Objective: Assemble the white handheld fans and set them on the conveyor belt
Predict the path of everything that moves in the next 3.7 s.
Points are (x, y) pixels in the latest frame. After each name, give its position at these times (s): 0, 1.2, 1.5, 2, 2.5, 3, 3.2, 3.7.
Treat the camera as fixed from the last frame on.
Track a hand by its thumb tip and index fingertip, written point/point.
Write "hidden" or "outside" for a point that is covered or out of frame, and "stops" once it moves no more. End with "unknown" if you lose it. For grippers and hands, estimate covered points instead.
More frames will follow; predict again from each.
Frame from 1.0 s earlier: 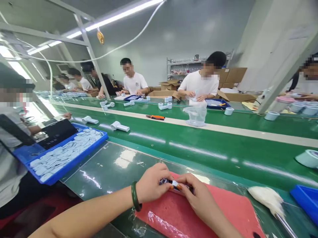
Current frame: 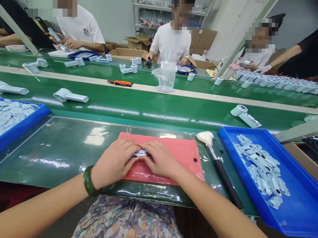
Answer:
white handheld fan: (138, 154) (136, 108) (135, 100) stops
white handheld fan: (71, 97) (71, 97) (71, 97) (79, 105) (145, 148) (139, 146) (144, 147) (147, 157)
pale handle cover with black button: (141, 153) (137, 111) (137, 103) stops
pale handle cover with black button: hidden hidden hidden hidden (172, 142) (146, 145) (147, 147) (149, 156)
right hand: (142, 158)/(136, 150) (243, 135)/(243, 136) (232, 129)/(235, 141) unknown

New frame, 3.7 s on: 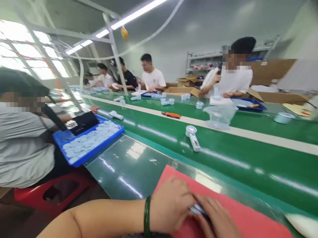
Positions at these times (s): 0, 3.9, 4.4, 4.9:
white handheld fan: (195, 209) (217, 141) stops
white handheld fan: (116, 116) (146, 127) (176, 193) (180, 192)
pale handle cover with black button: (198, 210) (220, 147) stops
pale handle cover with black button: hidden hidden (250, 218) (233, 207)
left hand: (192, 213)/(191, 205) (156, 128)/(159, 125) (189, 204)/(202, 205) (188, 199)/(188, 192)

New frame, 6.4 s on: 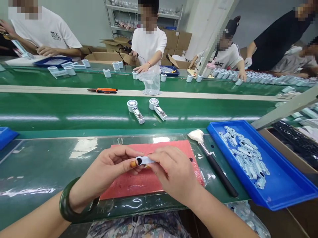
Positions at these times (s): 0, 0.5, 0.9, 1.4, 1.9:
pale handle cover with black button: (146, 161) (145, 159) (143, 160) (138, 162) (139, 164)
left hand: (142, 161)/(143, 160) (142, 157)/(142, 158) (116, 158)/(123, 155) (131, 163)/(136, 161) (130, 162)/(137, 160)
right hand: (152, 161)/(149, 162) (152, 160)/(148, 161) (147, 161)/(146, 160) (142, 163)/(141, 163) (139, 163)/(141, 162)

